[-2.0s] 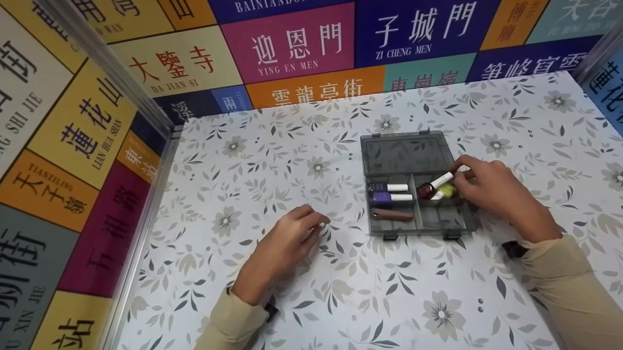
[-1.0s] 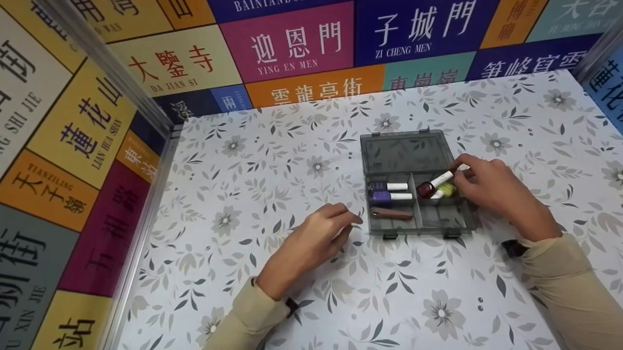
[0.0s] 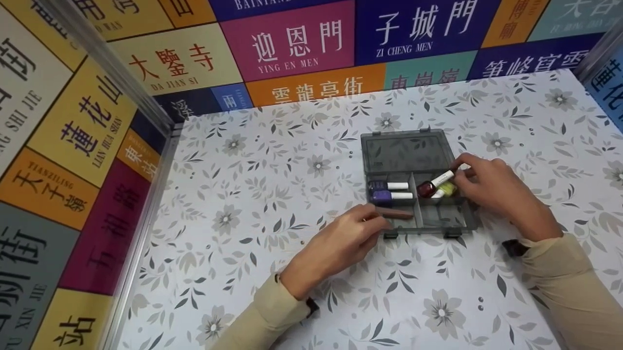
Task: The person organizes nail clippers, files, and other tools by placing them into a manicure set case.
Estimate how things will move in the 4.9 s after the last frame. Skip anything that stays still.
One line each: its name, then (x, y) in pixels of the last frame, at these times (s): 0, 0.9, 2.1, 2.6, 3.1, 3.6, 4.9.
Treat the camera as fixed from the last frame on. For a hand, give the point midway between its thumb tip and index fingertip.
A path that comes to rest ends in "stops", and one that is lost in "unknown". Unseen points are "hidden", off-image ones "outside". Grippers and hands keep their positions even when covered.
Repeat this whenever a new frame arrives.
left hand: (389, 225) (419, 227) (434, 219) (433, 223) (424, 228) (397, 234) (323, 240)

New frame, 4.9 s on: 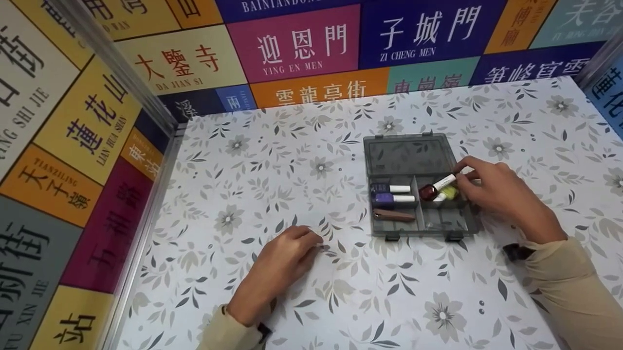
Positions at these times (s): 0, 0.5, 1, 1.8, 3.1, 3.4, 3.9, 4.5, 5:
small clear nail tip: hidden hidden hidden (285, 251) (320, 249) (330, 244) (357, 241) (375, 239) (398, 239)
left hand: (325, 241) (318, 241) (317, 240) (300, 244) (329, 242) (340, 240) (365, 237) (385, 234) (408, 233)

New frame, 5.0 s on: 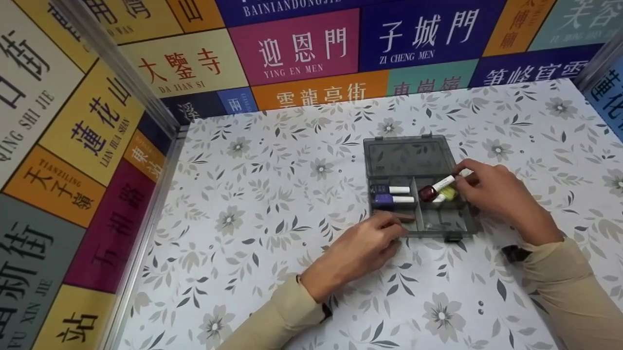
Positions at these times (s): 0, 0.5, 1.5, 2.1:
small clear nail tip: (397, 239) (409, 238) (435, 226) (434, 223)
left hand: (407, 233) (420, 235) (446, 226) (443, 222)

